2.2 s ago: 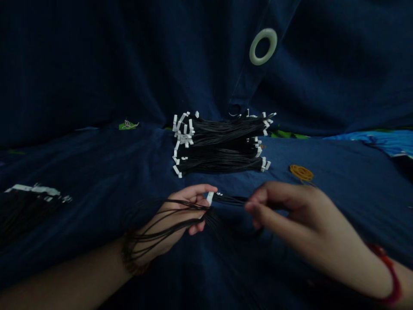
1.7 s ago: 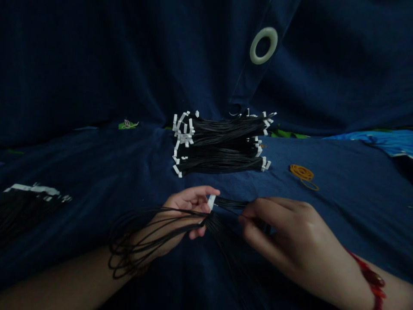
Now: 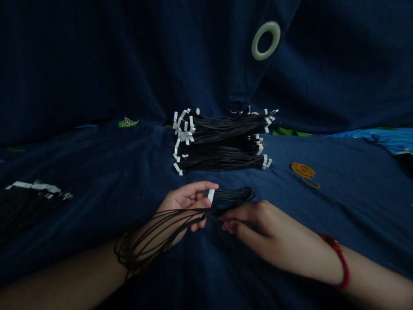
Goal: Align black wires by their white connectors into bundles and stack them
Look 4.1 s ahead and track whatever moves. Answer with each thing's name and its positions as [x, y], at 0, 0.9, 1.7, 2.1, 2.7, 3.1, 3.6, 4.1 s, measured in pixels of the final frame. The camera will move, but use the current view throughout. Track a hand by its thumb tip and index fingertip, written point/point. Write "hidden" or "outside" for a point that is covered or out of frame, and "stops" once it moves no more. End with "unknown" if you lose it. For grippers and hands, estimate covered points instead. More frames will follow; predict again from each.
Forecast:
right hand: [237, 222]/[222, 235] [231, 229]/[220, 230] [308, 148]/[298, 153] [254, 208]/[253, 216] [250, 222]/[248, 226] [249, 221]/[246, 225] [245, 230]/[242, 236] [244, 221]/[239, 224]

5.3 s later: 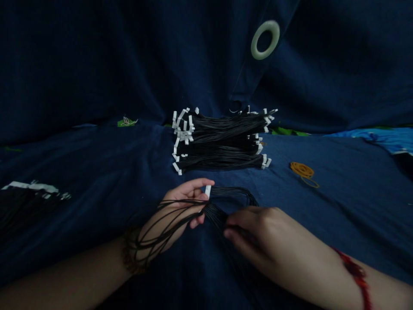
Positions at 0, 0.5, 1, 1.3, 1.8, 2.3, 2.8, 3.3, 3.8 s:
looped black wire bundle with white connector: [206, 203] [206, 204] [208, 208] [209, 215] [210, 217] [211, 216] [215, 221] [209, 210] [205, 204]
right hand: [237, 233]/[236, 244] [282, 191]/[273, 196] [279, 173]/[273, 177] [243, 218]/[241, 222] [243, 216]/[242, 221] [242, 219]/[241, 224] [236, 220]/[232, 224] [257, 250]/[240, 262] unknown

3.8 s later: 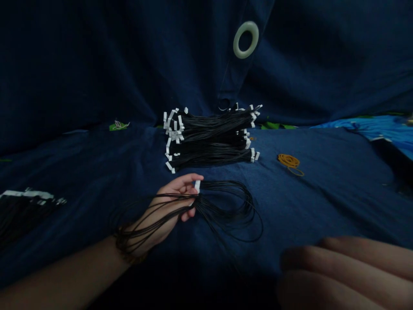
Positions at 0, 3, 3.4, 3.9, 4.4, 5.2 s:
looped black wire bundle with white connector: [196, 197] [195, 207] [194, 208] [195, 198] [193, 196] [197, 209]

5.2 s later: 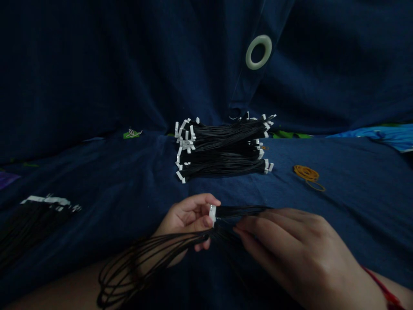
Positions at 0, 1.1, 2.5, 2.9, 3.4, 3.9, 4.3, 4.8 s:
looped black wire bundle with white connector: [212, 227] [209, 213] [210, 221] [210, 224] [212, 224] [215, 226] [206, 204] [210, 218]
left hand: [216, 218]/[219, 204] [214, 203]/[216, 192] [216, 210]/[217, 197] [215, 213]/[216, 200] [216, 215]/[217, 200] [220, 218]/[223, 203] [211, 202]/[210, 188] [215, 207]/[215, 194]
right hand: [245, 235]/[246, 245] [254, 233]/[253, 240] [252, 219]/[250, 223] [248, 223]/[250, 228] [244, 227]/[243, 232] [236, 227]/[232, 229] [262, 211]/[259, 208] [230, 232]/[224, 244]

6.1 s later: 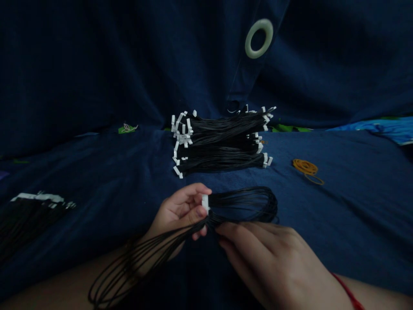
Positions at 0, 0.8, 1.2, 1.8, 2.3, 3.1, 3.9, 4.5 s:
looped black wire bundle with white connector: [206, 219] [204, 209] [207, 220] [206, 222] [207, 222] [207, 212] [203, 206] [210, 224]
left hand: [209, 206]/[209, 192] [212, 199]/[211, 187] [213, 209]/[213, 194] [212, 211]/[213, 196] [212, 210]/[214, 196] [213, 202]/[214, 190] [209, 198]/[208, 185] [216, 214]/[216, 199]
right hand: [229, 245]/[219, 246] [304, 175]/[279, 195] [256, 227]/[254, 238] [257, 234]/[247, 245] [255, 234]/[253, 251] [247, 226]/[241, 225] [268, 199]/[259, 208] [259, 228]/[258, 238]

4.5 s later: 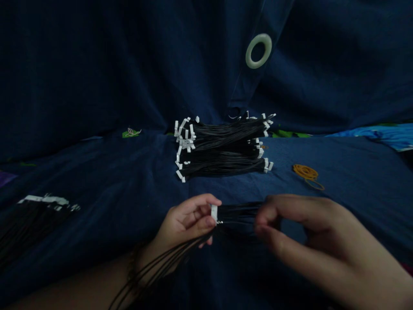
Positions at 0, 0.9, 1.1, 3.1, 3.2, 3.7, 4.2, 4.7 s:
looped black wire bundle with white connector: [214, 227] [215, 229] [215, 229] [208, 211] [208, 211] [207, 210] [211, 218] [219, 234]
left hand: [220, 217]/[219, 203] [219, 223]/[221, 206] [218, 223]/[221, 207] [214, 202]/[213, 189] [215, 201]/[212, 190] [212, 202]/[211, 189] [216, 211]/[216, 197] [222, 226]/[225, 211]
right hand: [262, 231]/[261, 240] [262, 238]/[263, 253] [261, 238]/[265, 256] [264, 259]/[269, 270] [251, 253]/[248, 258] [320, 173]/[332, 237] [296, 190]/[275, 219] [254, 238]/[242, 244]

